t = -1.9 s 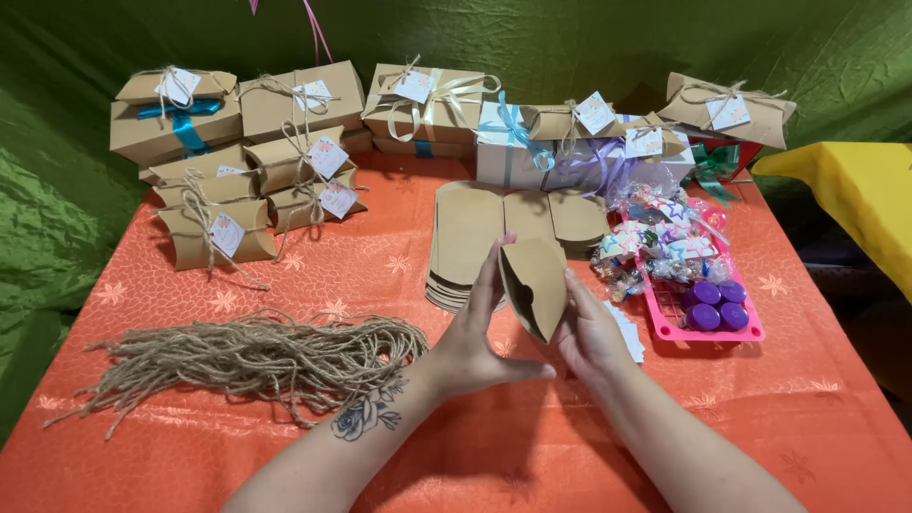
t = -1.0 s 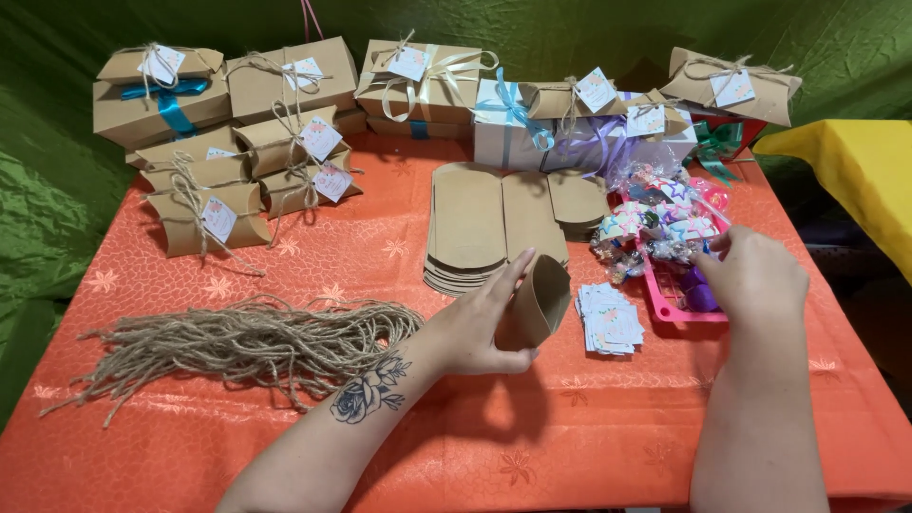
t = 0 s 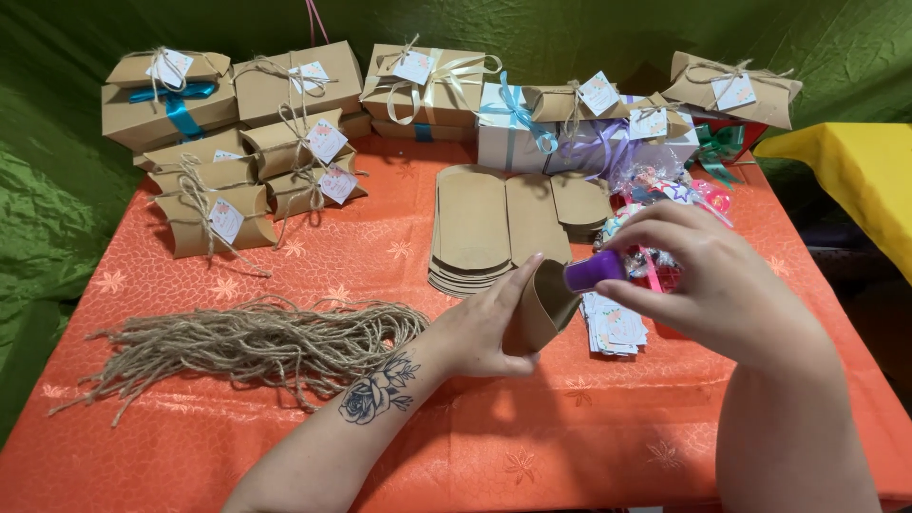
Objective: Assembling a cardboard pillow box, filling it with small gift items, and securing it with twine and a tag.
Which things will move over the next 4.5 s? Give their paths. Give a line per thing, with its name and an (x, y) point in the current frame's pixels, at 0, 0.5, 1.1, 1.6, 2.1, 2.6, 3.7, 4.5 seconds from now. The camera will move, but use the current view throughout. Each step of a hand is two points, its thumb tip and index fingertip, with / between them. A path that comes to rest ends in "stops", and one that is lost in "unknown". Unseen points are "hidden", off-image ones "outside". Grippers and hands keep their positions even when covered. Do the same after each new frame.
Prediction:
kraft cardboard pillow box: (542, 308) (531, 290) (522, 308) (525, 312) (535, 289) (529, 303) (540, 331) (522, 344)
left hand: (529, 367)/(540, 253) (547, 337)/(509, 236) (512, 290)/(513, 268) (498, 293)/(515, 267) (519, 280)/(508, 267) (524, 288)/(512, 293) (534, 338)/(534, 288) (390, 261)/(383, 216)
right hand: (602, 289)/(605, 263) (556, 280)/(555, 235) (544, 291)/(530, 268) (552, 287)/(530, 268) (569, 286)/(549, 256) (554, 292)/(566, 274) (563, 306)/(582, 304) (412, 339)/(409, 333)

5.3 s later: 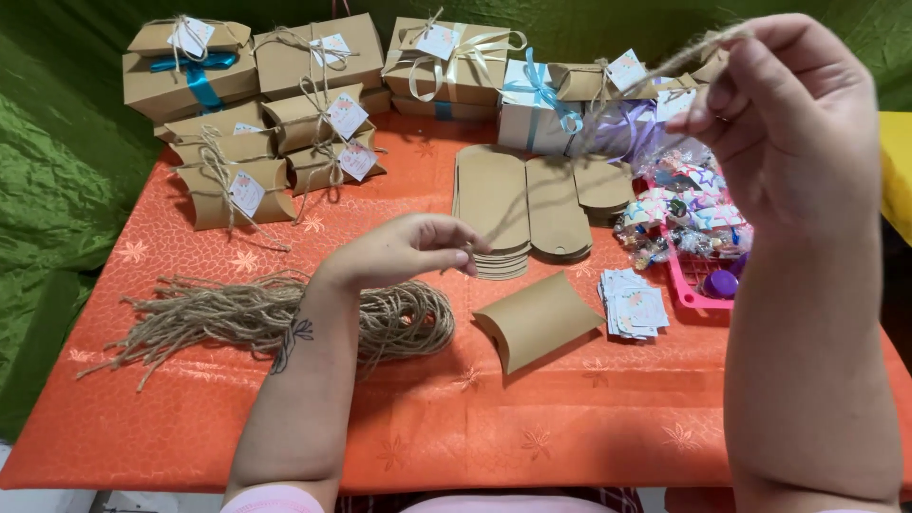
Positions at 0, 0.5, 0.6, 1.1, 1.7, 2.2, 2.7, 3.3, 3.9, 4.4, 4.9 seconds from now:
piece of jute twine: (577, 143) (612, 259) (611, 259) (557, 275) (639, 356) (643, 372) (641, 380) (572, 284) (565, 257) (589, 262) (525, 261)
left hand: (467, 261)/(487, 249) (555, 271)/(585, 267) (520, 262)/(546, 263) (458, 290)/(459, 293) (468, 317)/(467, 320) (469, 328)/(475, 326) (470, 333)/(470, 336) (518, 284)/(564, 249) (588, 220)/(593, 207) (523, 190)/(530, 220) (557, 204)/(551, 236)
right hand: (737, 44)/(727, 47) (657, 263)/(643, 234) (707, 273)/(688, 233) (652, 268)/(646, 271) (587, 291)/(585, 291) (578, 352)/(559, 274) (552, 348)/(561, 282) (622, 288)/(578, 250) (576, 220)/(566, 224) (610, 204)/(587, 203) (547, 264)/(547, 255)

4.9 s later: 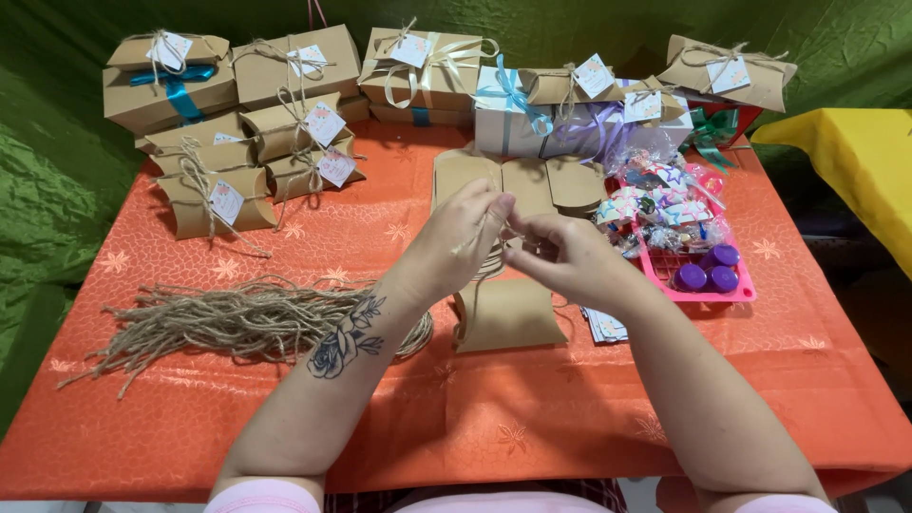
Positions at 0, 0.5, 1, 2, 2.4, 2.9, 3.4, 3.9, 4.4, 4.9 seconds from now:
kraft cardboard pillow box: (509, 316) (509, 316) (509, 316) (509, 316) (507, 304) (492, 305) (502, 308) stops
piece of jute twine: (492, 256) (506, 242) (500, 228) (510, 260) (507, 294) (496, 293) (554, 260) (548, 261) (508, 282) (505, 281)
small white printed gift tag: hidden hidden hidden hidden hidden hidden hidden hidden (613, 293) (546, 242)
left hand: (516, 199)/(514, 231) (523, 266)/(494, 242) (492, 220)/(482, 226) (450, 267)/(442, 274) (390, 306)/(377, 305) (369, 297)/(350, 291) (567, 287)/(579, 284) (549, 278)/(555, 273) (476, 221)/(502, 252) (514, 247)/(517, 236)
right hand: (513, 258)/(514, 250) (524, 219)/(517, 243) (535, 237)/(520, 229) (590, 238)/(600, 265) (622, 262)/(648, 278) (612, 272)/(615, 282) (562, 250)/(534, 235) (612, 264)/(596, 254) (622, 293)/(626, 279) (562, 236)/(562, 221)

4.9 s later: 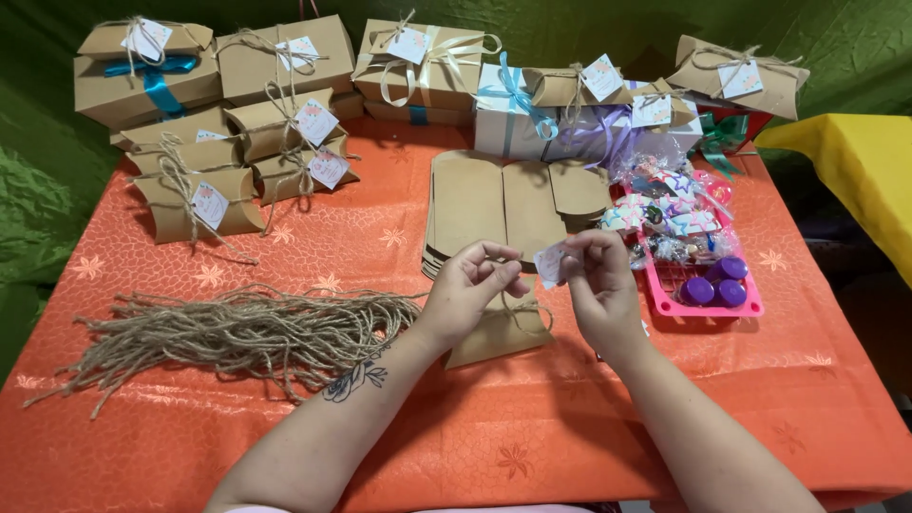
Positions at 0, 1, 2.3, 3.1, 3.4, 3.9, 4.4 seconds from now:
piece of jute twine: (507, 304) (528, 307) (523, 309) (516, 314) (516, 315) (515, 318) (517, 310)
small white printed gift tag: (551, 264) (544, 297) (544, 281) (546, 264) (543, 274) stops
left hand: (517, 268)/(520, 254) (535, 289)/(536, 281) (533, 288)/(535, 287) (524, 288)/(524, 268) (528, 293)/(529, 272) (535, 294)/(536, 285) (528, 286)/(531, 278)
right hand: (569, 257)/(569, 242) (543, 288)/(540, 279) (539, 291)/(540, 280) (561, 277)/(541, 260) (541, 283)/(538, 280) (544, 285)/(548, 286) (560, 277)/(553, 254)

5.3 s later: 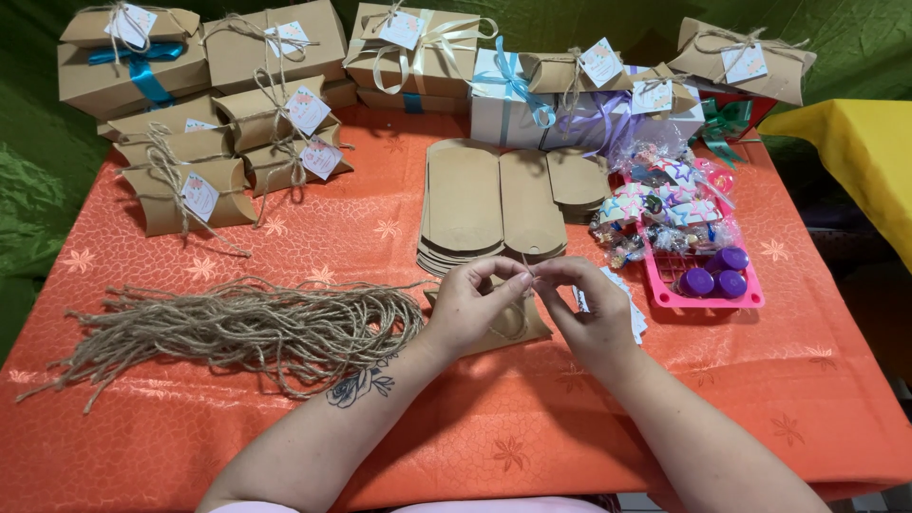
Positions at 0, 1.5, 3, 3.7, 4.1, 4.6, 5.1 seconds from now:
piece of jute twine: (519, 304) (488, 311) (487, 305) (485, 308) (477, 312) (488, 290) (491, 290)
small white printed gift tag: (537, 284) (528, 315) (533, 326) (516, 309) (509, 317) stops
left hand: (532, 277)/(535, 272) (465, 300)/(464, 291) (447, 298)/(433, 303) (462, 309)/(446, 311) (464, 304)/(457, 305) (488, 306)/(486, 298) (493, 312)/(490, 310)
right hand: (540, 280)/(537, 267) (556, 315)/(560, 299) (542, 304)/(538, 291) (523, 271)/(521, 286) (490, 306)/(482, 304) (500, 291)/(488, 307) (511, 293)/(508, 281)

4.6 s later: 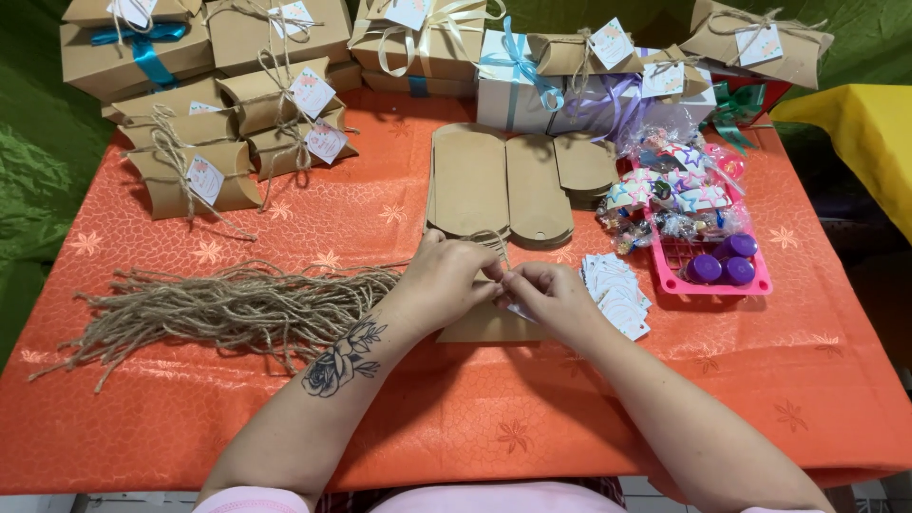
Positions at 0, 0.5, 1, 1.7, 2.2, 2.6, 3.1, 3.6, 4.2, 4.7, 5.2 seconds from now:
kraft cardboard pillow box: (492, 313) (492, 313) (491, 308) (488, 309) (487, 310) (490, 311) (490, 315) (495, 315) (409, 202) (201, 208) (214, 213)
piece of jute twine: (496, 274) (498, 274) (500, 287) (500, 292) (495, 295) (497, 297) (498, 306) (501, 312) (418, 205) (210, 203) (211, 211)
small white printed gift tag: (520, 309) (521, 305) (520, 289) (514, 283) (518, 284) (518, 284) (518, 284) (526, 297) (446, 235) (240, 214) (232, 214)
left hand: (495, 289)/(493, 282) (501, 295)/(498, 293) (498, 284)/(495, 287) (490, 294)/(497, 289) (482, 292)/(491, 286) (478, 294)/(482, 288) (473, 287)/(482, 278) (451, 318)/(447, 285) (368, 204)/(355, 164) (159, 200)/(134, 197) (151, 204)/(104, 194)
right hand: (507, 275)/(495, 291) (518, 277)/(515, 265) (513, 290)/(510, 285) (513, 299)/(521, 297) (515, 299)/(532, 310) (520, 315)/(536, 313) (533, 331)/(544, 328) (535, 296)/(535, 289) (537, 268)/(536, 262) (524, 277)/(521, 274) (524, 283)/(521, 278)

